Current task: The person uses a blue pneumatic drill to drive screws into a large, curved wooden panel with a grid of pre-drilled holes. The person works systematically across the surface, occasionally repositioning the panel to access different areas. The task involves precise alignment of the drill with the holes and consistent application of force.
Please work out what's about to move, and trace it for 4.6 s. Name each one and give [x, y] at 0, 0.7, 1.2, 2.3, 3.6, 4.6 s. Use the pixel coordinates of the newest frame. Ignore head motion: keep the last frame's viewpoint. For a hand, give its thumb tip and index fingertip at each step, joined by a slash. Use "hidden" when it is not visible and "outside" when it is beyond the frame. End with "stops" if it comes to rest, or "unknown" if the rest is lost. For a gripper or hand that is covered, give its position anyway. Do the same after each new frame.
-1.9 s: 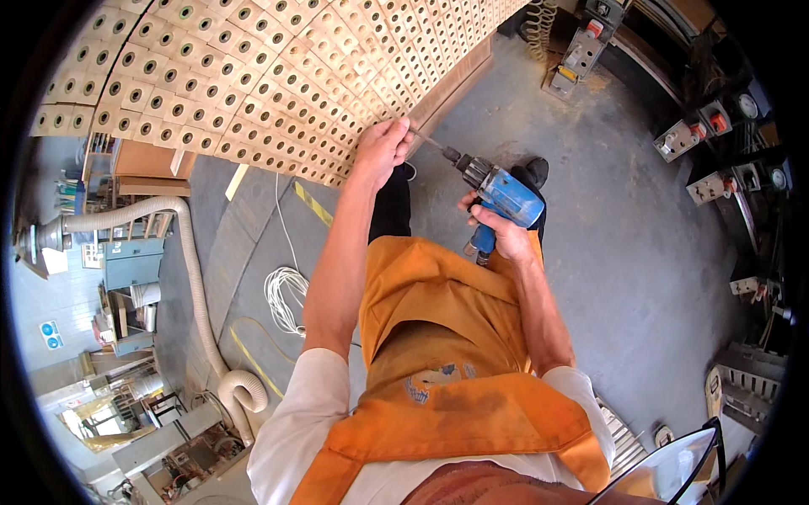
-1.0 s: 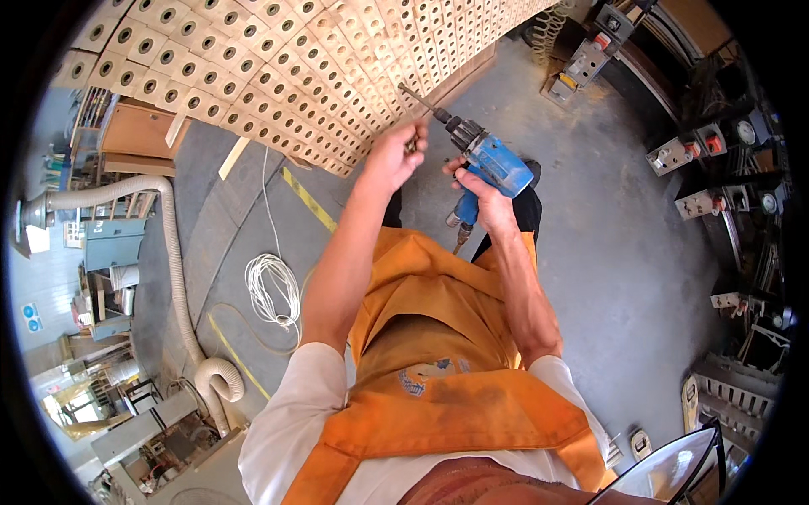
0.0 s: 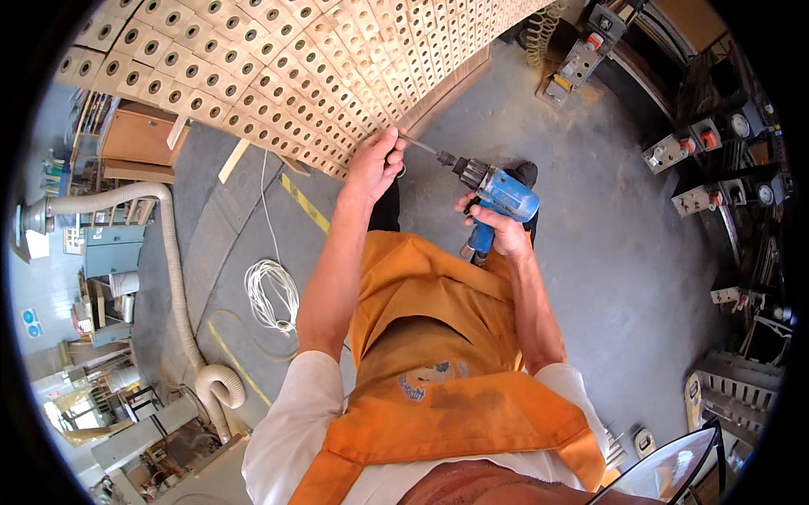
blue pneumatic drill: [502, 194] [479, 173] [479, 169] [472, 183] [495, 197] [468, 173]
left hand: [392, 128]/[403, 133] [406, 148]/[418, 148] [401, 174]/[411, 168] [381, 118]/[400, 118] [385, 122]/[398, 126] [388, 182]/[400, 183]
right hand: [474, 209]/[470, 195] [449, 180]/[446, 170] [450, 178]/[446, 167] [442, 189]/[440, 178] [464, 207]/[459, 193] [436, 186]/[433, 178]

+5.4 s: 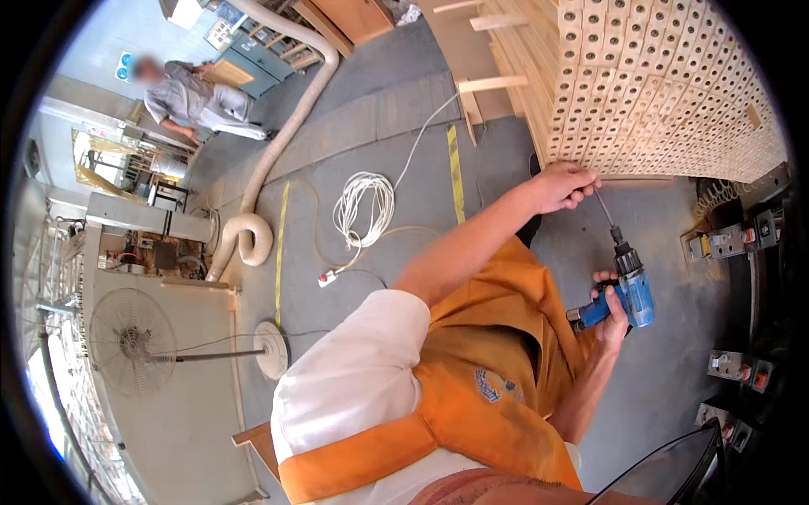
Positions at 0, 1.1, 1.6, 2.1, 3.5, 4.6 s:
blue pneumatic drill: [631, 293] [650, 265] [645, 256] [648, 290] [656, 258] [644, 305]
left hand: [592, 173]/[596, 185] [621, 150]/[631, 152] [593, 193]/[599, 204] [607, 157]/[614, 169] [596, 218]/[600, 227] [610, 181]/[614, 191]
right hand: [609, 285]/[614, 271] [627, 249]/[631, 239] [622, 243]/[625, 232] [625, 279]/[628, 265] [632, 245]/[635, 234] [621, 294]/[622, 284]

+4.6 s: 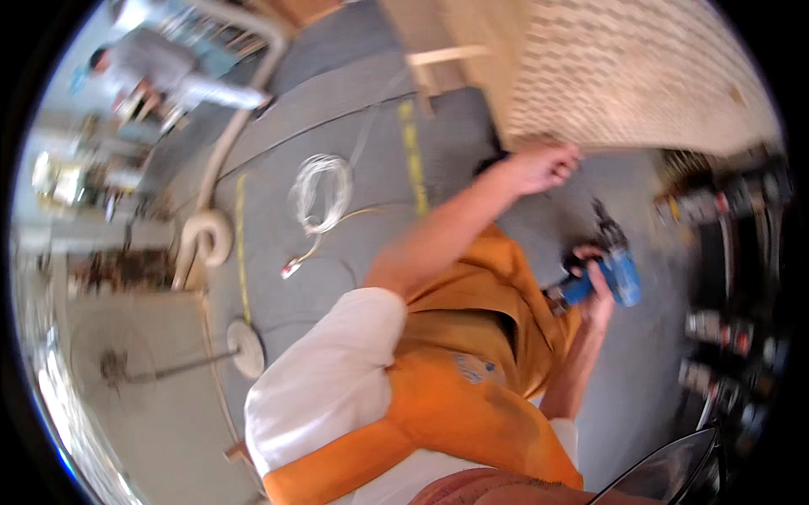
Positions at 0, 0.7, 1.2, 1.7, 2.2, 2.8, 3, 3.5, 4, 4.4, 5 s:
blue pneumatic drill: [618, 271] [614, 267] [617, 228] [613, 223] [618, 253] [611, 257] [620, 232] [620, 223] [621, 220] [611, 266] [609, 261]
left hand: [574, 149]/[580, 158] [594, 150]/[592, 161] [580, 141]/[588, 141] [556, 167]/[559, 176] [569, 127]/[575, 138] [599, 135]/[596, 147] [600, 122]/[603, 129] [545, 258]/[533, 268] [493, 320]/[501, 316] [491, 306]/[497, 300] [489, 317]/[492, 313]
right hand: [593, 262]/[593, 251] [593, 257]/[592, 245] [596, 217]/[598, 206] [592, 213]/[594, 202] [599, 247]/[598, 234] [594, 245]/[595, 234] [603, 221]/[602, 211] [601, 212]/[600, 203] [604, 213]/[607, 202] [601, 254]/[603, 250] [595, 251]/[597, 249]

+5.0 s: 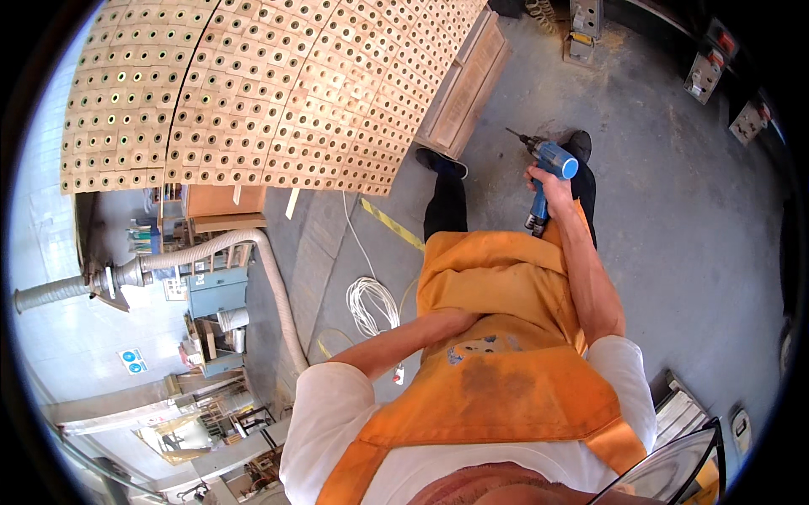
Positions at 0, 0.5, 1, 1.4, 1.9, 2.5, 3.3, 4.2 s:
blue pneumatic drill: [551, 159] [546, 163] [548, 168] [537, 185] [529, 187] [525, 163] [498, 136] [500, 133]
handful of brass threaded inserts: hidden [443, 330] [451, 233] [429, 164] [431, 152] [418, 134] [409, 125] [415, 159]
left hand: [488, 307]/[496, 300] [463, 309]/[476, 325] [454, 212]/[472, 206] [420, 142]/[435, 146] [428, 126]/[441, 134] [410, 106]/[427, 108] [396, 102]/[407, 92] [407, 136]/[419, 132]
right hand: [531, 168]/[533, 164] [528, 173]/[530, 169] [527, 179]/[529, 172] [511, 198]/[510, 184] [503, 200]/[502, 184] [497, 176]/[493, 163] [470, 151]/[469, 142] [475, 150]/[471, 140]

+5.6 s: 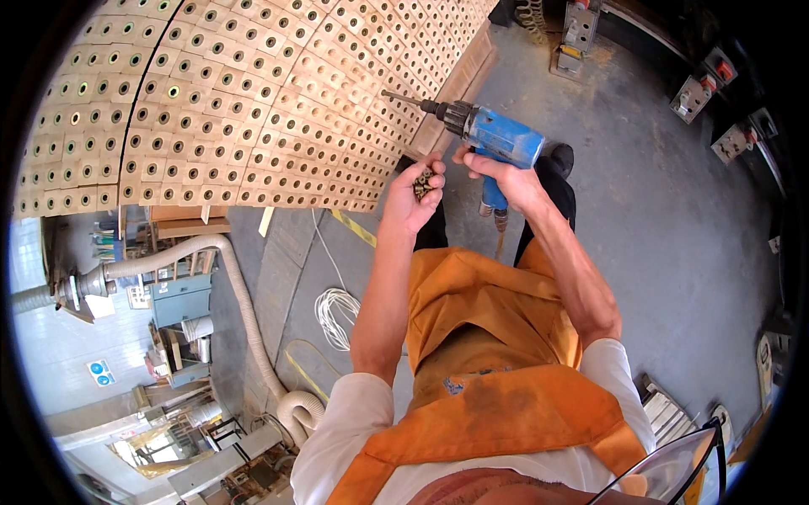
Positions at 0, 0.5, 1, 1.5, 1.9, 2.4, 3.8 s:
blue pneumatic drill: [501, 138] [527, 166] [529, 193] [529, 192] [502, 154] [495, 153] [488, 182]
handful of brass threaded inserts: [423, 184] [418, 193] [401, 171] [413, 155] [398, 141] [434, 196] [375, 157]
left hand: [423, 160]/[437, 155] [417, 170]/[432, 163] [395, 142]/[411, 144] [404, 123]/[422, 129] [386, 115]/[401, 108] [429, 171]/[444, 169] [360, 131]/[377, 124]
right hand: [470, 156]/[466, 146] [494, 182]/[489, 169] [502, 214]/[497, 198] [496, 208]/[492, 196] [471, 173]/[467, 158] [466, 173]/[460, 165] [458, 202]/[453, 189]

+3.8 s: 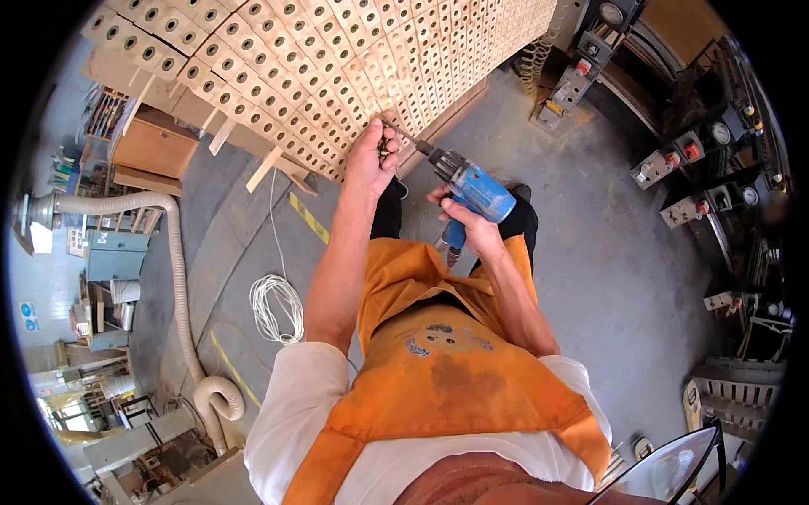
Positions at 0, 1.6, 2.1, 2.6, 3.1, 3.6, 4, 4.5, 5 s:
blue pneumatic drill: [475, 192] [479, 184] [472, 176] [498, 192] [497, 190] [494, 187] [483, 167] [482, 164] [509, 180]
handful of brass threaded inserts: [383, 148] [389, 143] [398, 181] [385, 155] [399, 136] [400, 137] [398, 159] [398, 172] [395, 141]
left hand: [379, 121]/[394, 120] [386, 112]/[401, 111] [399, 154]/[410, 160] [381, 126]/[397, 129] [400, 109]/[413, 117] [399, 107]/[413, 108] [401, 134]/[413, 135] [403, 147]/[413, 145] [395, 113]/[406, 120]
right hand: [447, 203]/[444, 191] [451, 193]/[449, 180] [444, 186]/[441, 174] [472, 206]/[466, 194] [468, 200]/[464, 187] [465, 192]/[461, 180] [455, 176]/[453, 164] [454, 173]/[451, 163] [484, 193]/[477, 181]

